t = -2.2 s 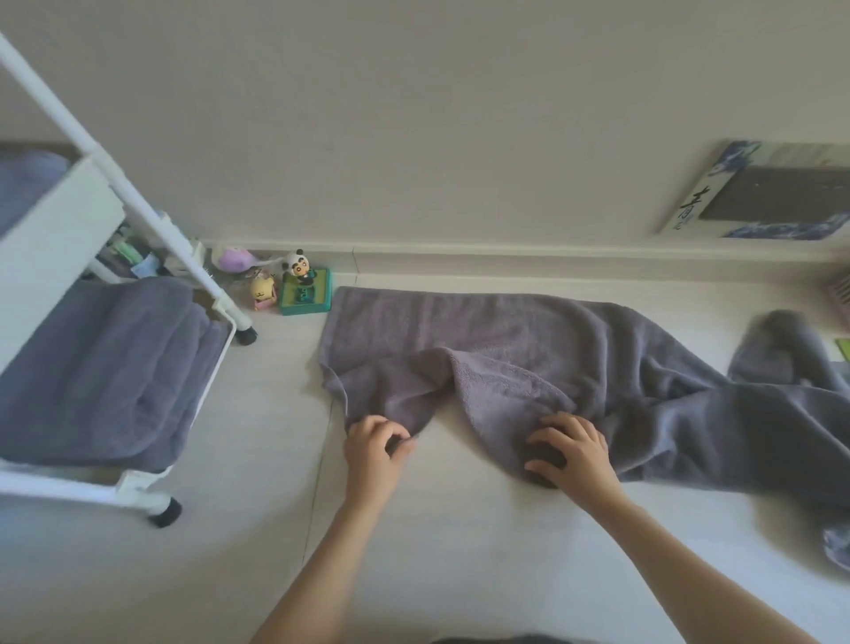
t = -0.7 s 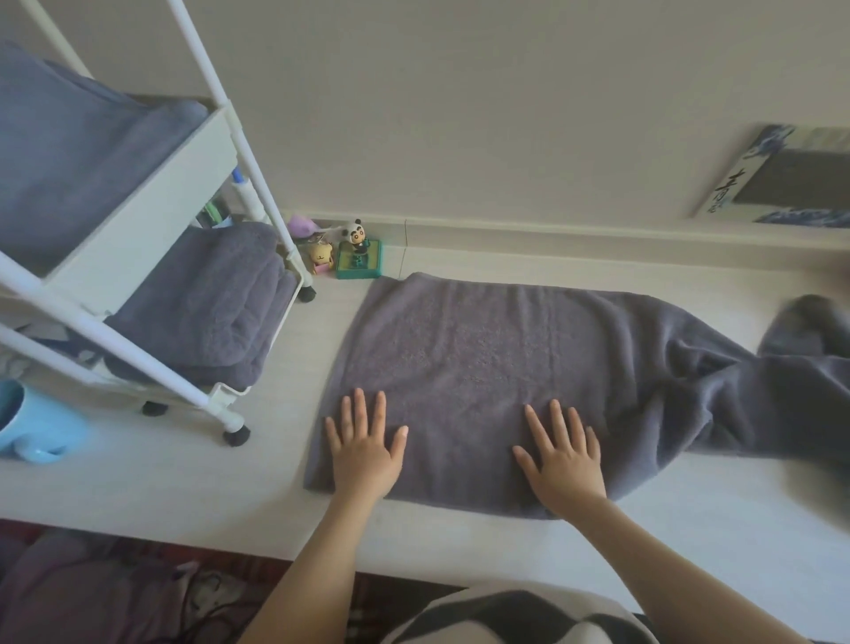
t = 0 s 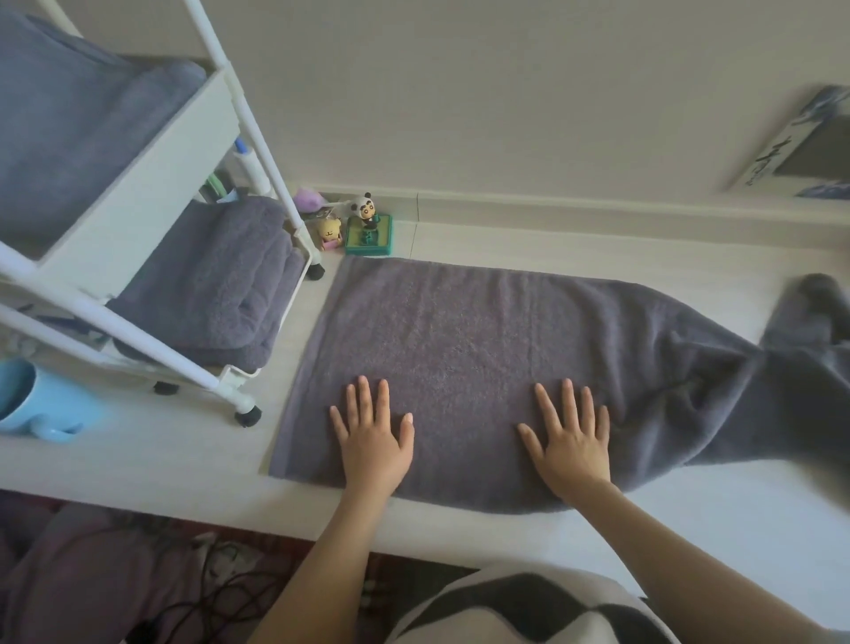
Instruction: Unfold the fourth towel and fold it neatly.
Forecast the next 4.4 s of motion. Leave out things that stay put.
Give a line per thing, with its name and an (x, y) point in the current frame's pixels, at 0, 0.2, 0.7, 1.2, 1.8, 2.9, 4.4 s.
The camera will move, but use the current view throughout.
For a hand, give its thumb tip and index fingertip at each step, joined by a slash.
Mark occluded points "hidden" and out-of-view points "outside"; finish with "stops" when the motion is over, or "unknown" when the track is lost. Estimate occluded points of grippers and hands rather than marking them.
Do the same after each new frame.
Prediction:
gray-purple towel: (584, 372) (589, 374) (589, 374) (691, 376) (767, 367) outside outside
left hand: (406, 416)/(382, 388) (450, 409)/(426, 374) (648, 417)/(623, 372) (832, 408)/(773, 360) outside/(829, 379) outside outside
right hand: (523, 424)/(541, 382) (548, 414)/(556, 391) (770, 435)/(783, 411) outside outside outside outside

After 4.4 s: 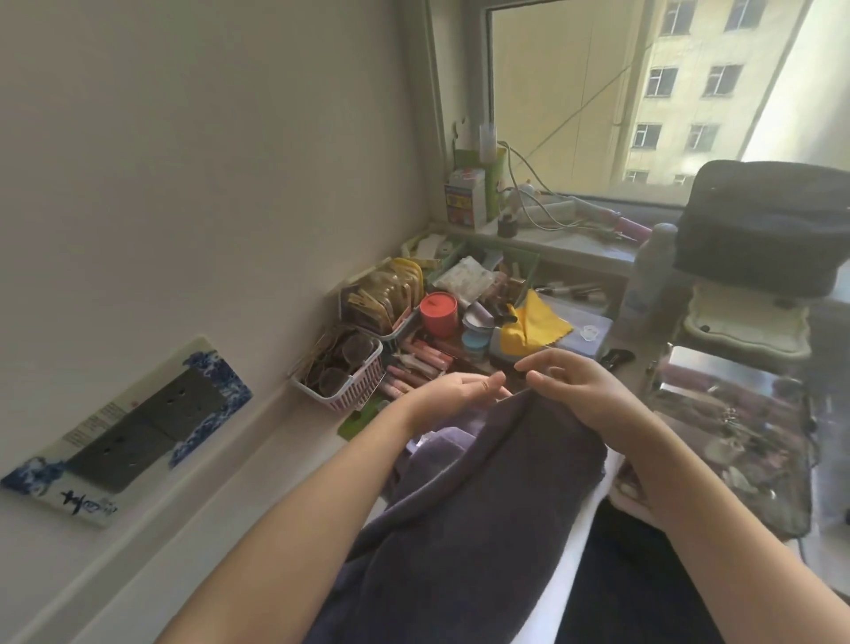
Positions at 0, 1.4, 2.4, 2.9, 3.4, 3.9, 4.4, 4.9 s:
gray-purple towel: (458, 551) outside outside outside outside outside outside outside
left hand: (508, 380)/(511, 407) (209, 387)/(235, 417) outside outside outside outside outside outside
right hand: (520, 377)/(512, 375) (346, 427)/(355, 454) outside outside outside outside outside outside

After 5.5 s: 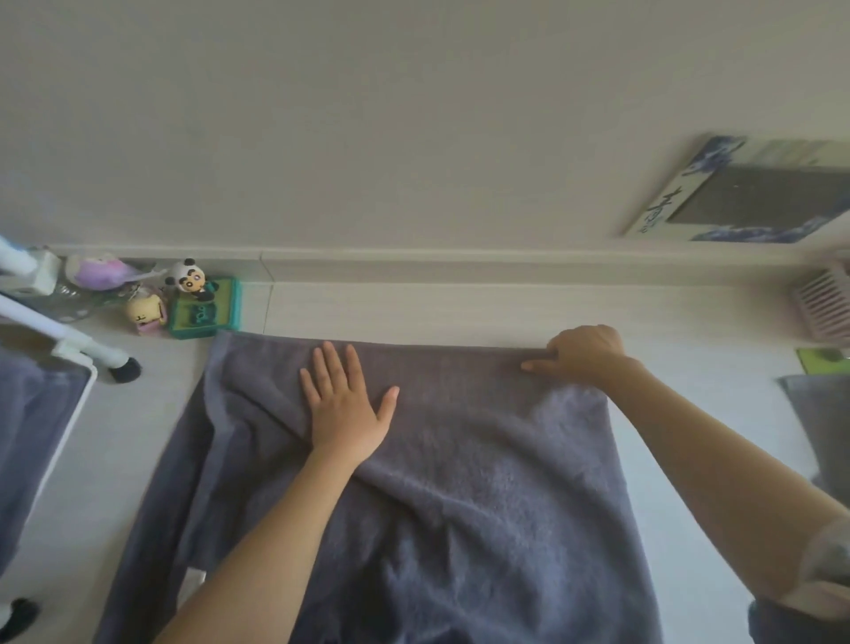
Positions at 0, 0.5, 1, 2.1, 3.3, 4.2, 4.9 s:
gray-purple towel: (405, 491) (404, 495) (397, 498) (391, 516) (402, 526) (462, 492) (540, 511)
left hand: (393, 384)/(344, 347) (456, 420)/(428, 370) (493, 443)/(474, 387) (479, 457)/(453, 399) (140, 580)/(114, 607) (287, 557)/(266, 547) (395, 550)/(378, 515)
right hand: (518, 358)/(562, 366) (515, 400)/(516, 382) (587, 387)/(580, 412) (550, 426)/(561, 386) (419, 509)/(443, 460) (382, 582)/(396, 523) outside

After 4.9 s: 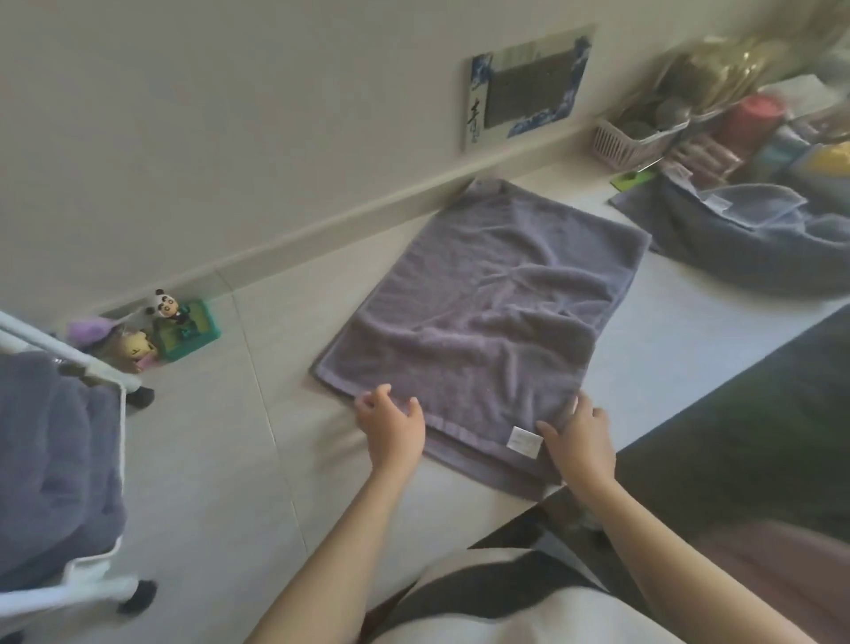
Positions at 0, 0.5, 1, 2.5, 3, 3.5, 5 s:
gray-purple towel: (491, 325) (486, 324) (477, 329) (460, 326) (463, 322) (474, 320) (471, 328)
left hand: (411, 399)/(389, 390) (389, 380)/(367, 400) (345, 381)/(339, 391) (423, 404)/(383, 392) (416, 373)/(375, 363) (425, 372)/(380, 361) (515, 396)/(502, 403)
right hand: (537, 420)/(570, 394) (529, 440)/(550, 460) (516, 460)/(519, 468) (584, 321)/(546, 321) (628, 269)/(599, 271) (618, 282)/(612, 284) (630, 338)/(654, 353)

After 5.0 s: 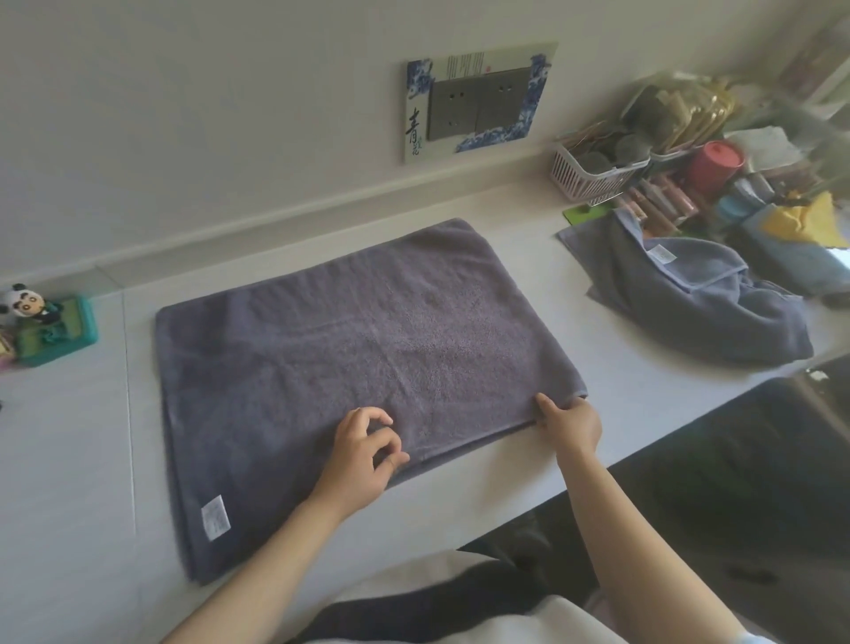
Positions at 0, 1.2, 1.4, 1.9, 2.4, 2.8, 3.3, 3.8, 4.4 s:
gray-purple towel: (365, 372) (384, 357) (382, 359) (385, 343) (385, 343) (385, 343) (385, 343) (354, 358) (353, 376)
left hand: (405, 450)/(391, 456) (323, 370)/(291, 358) (315, 364)/(275, 349) (330, 341)/(288, 326) (343, 370)/(313, 347) (367, 370)/(337, 345) (290, 431)/(302, 418) (225, 468)/(253, 472) (279, 509)/(278, 498)
right hand: (542, 394)/(560, 416) (518, 264)/(518, 286) (501, 264)/(505, 276) (452, 283)/(450, 261) (446, 333)/(443, 314) (445, 323)/(440, 299) (355, 432)/(358, 413) (231, 555)/(252, 512) (332, 516)/(331, 520)

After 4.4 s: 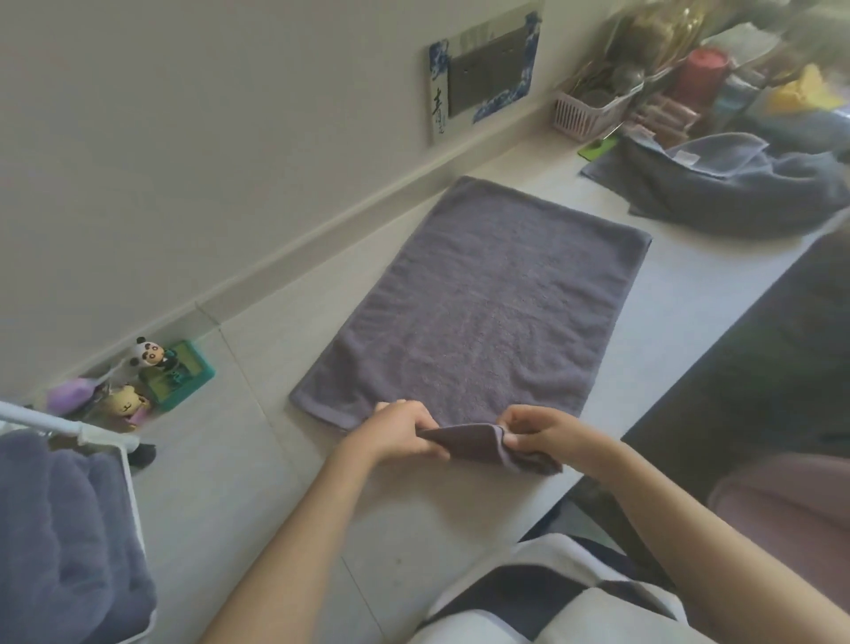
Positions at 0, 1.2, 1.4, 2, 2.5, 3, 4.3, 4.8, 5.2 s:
gray-purple towel: (478, 319) (534, 314) (537, 311) (524, 307) (531, 298) (532, 310) (520, 316) stops
left hand: (448, 455)/(440, 449) (479, 296)/(470, 302) (484, 288)/(472, 296) (519, 353)/(505, 323) (515, 394)/(503, 381) (509, 387)/(505, 381) (509, 293)/(493, 282) (434, 328)/(405, 310) (443, 319)/(410, 341)
right hand: (504, 440)/(506, 442) (617, 314)/(621, 313) (620, 308)/(628, 308) (557, 347)/(555, 328) (552, 382)/(552, 377) (558, 377)/(557, 374) (556, 287)/(549, 277) (547, 295)/(544, 274) (516, 305)/(514, 289)

